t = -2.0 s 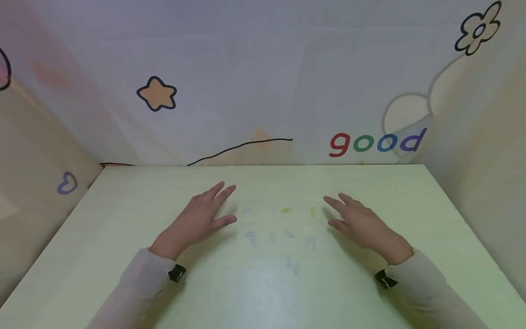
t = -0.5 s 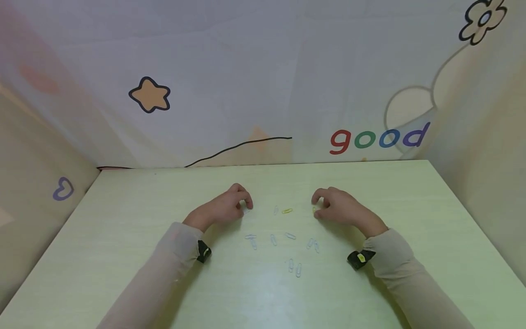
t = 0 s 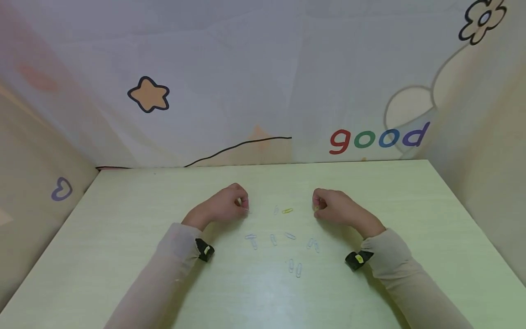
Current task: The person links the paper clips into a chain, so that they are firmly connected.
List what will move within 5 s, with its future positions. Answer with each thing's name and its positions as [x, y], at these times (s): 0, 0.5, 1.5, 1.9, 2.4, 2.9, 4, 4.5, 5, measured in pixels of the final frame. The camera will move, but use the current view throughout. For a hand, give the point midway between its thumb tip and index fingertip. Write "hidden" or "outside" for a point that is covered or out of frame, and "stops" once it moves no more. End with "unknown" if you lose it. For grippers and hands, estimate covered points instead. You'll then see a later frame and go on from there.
white paper clip: [247, 212] [254, 199] [277, 171] [280, 170] [277, 166] [285, 177] [286, 172] hidden hidden
yellow paper clip: [314, 210] [307, 202] [284, 171] [286, 171] [288, 168] [293, 169] [275, 175] [248, 158] [239, 153]
left hand: [250, 207] [256, 197] [276, 173] [277, 171] [274, 169] [278, 180] [267, 179] [244, 164] [235, 162]
right hand: [315, 207] [307, 201] [291, 175] [291, 175] [296, 172] [301, 170] [294, 174] [290, 189] [289, 204]

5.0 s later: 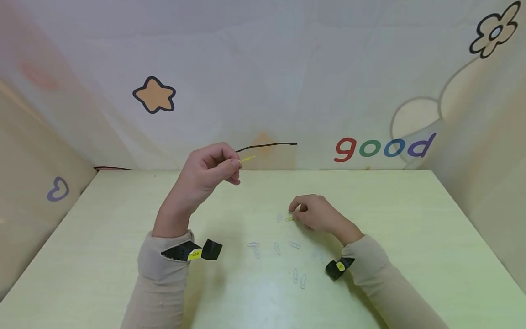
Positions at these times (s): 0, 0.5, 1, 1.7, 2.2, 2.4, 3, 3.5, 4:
yellow paper clip: [247, 159] [247, 161] [260, 168] [275, 179] [286, 184] [287, 185] [284, 185] [287, 177] [292, 197]
yellow paper clip: [291, 218] [290, 218] [296, 201] [311, 180] [315, 182] [313, 184] [311, 188] [320, 185] [333, 192]
left hand: [244, 168] [244, 169] [255, 174] [268, 183] [273, 189] [274, 189] [275, 185] [283, 178] [284, 203]
right hand: [293, 211] [295, 215] [294, 200] [302, 182] [303, 185] [301, 186] [299, 188] [303, 188] [312, 185]

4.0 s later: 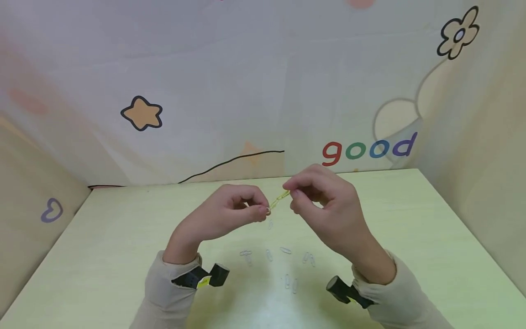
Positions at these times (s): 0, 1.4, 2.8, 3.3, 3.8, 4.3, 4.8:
yellow paper clip: [284, 195] [260, 191] [219, 170] [232, 175] [253, 189] [272, 196] [274, 198]
white paper clip: [286, 250] [286, 250] [285, 248] [275, 226] [272, 211] [277, 199] [287, 191]
left hand: [268, 210] [253, 198] [216, 181] [229, 184] [251, 197] [263, 204] [266, 207]
right hand: [291, 190] [285, 192] [287, 238] [278, 221] [277, 203] [287, 191] [296, 187]

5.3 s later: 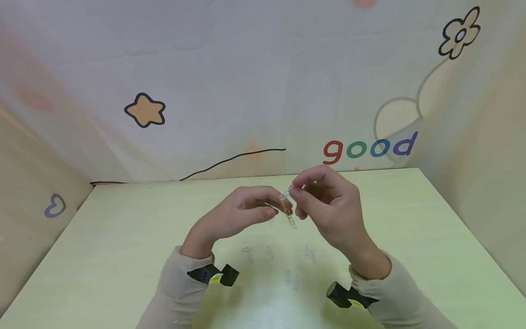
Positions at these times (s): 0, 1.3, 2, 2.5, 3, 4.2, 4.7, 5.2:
yellow paper clip: [289, 216] hidden hidden hidden hidden [244, 204] [244, 204] hidden
yellow paper clip: [285, 205] hidden hidden hidden hidden [258, 204] [258, 203] hidden
white paper clip: [287, 193] [248, 183] [250, 184] [259, 191] [268, 195] [277, 202] [279, 203] [278, 195]
white paper clip: [313, 258] [313, 258] [313, 258] [312, 255] [312, 237] [283, 194] stops
left hand: [283, 208] [245, 194] [248, 194] [256, 199] [263, 203] [268, 210] [272, 209] [277, 196]
right hand: [294, 188] [314, 234] [311, 250] [313, 250] [308, 234] [292, 194] stops

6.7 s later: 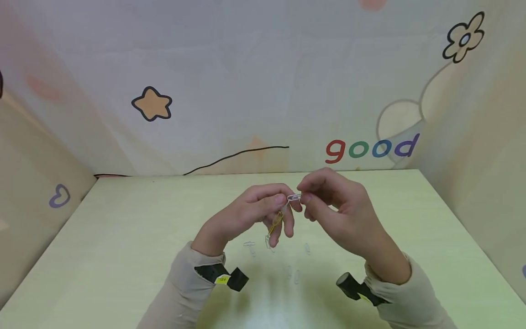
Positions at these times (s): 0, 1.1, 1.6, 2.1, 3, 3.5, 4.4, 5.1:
white paper clip: [268, 241] hidden hidden hidden hidden hidden [234, 209] [261, 233]
yellow paper clip: [273, 228] hidden hidden hidden hidden hidden hidden [264, 222]
yellow paper clip: [279, 218] hidden hidden hidden hidden hidden hidden [266, 214]
white paper clip: [284, 206] hidden hidden hidden hidden hidden hidden [270, 205]
white paper clip: [293, 197] [248, 171] [253, 176] [259, 178] [272, 183] [273, 184] [267, 174] [275, 196]
white paper clip: [307, 249] [307, 249] [307, 249] [313, 248] [287, 182] [277, 185] [284, 181] [283, 190]
left hand: [292, 205] [247, 180] [251, 183] [258, 183] [267, 188] [266, 185] [263, 178] [282, 193]
right hand: [301, 194] [308, 228] [305, 241] [312, 244] [294, 185] [287, 186] [293, 186] [295, 189]

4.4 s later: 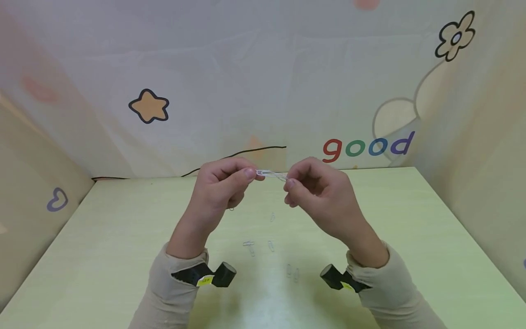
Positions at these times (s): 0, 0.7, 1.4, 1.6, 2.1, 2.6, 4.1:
white paper clip: [232, 207] [259, 232] [239, 220] [231, 219] [212, 214] [209, 212] [213, 214]
yellow paper clip: hidden [261, 221] [236, 214] [229, 212] [210, 206] [205, 204] [211, 207]
white paper clip: [264, 173] [272, 194] hidden hidden hidden hidden hidden
white paper clip: [279, 176] [281, 186] [277, 187] [260, 178] [233, 165] [231, 163] [242, 170]
left hand: [260, 176] [279, 191] [267, 194] [254, 186] [232, 175] [230, 173] [238, 177]
right hand: [290, 184] [292, 187] [293, 188] [294, 185] [282, 190] [275, 207] [278, 219]

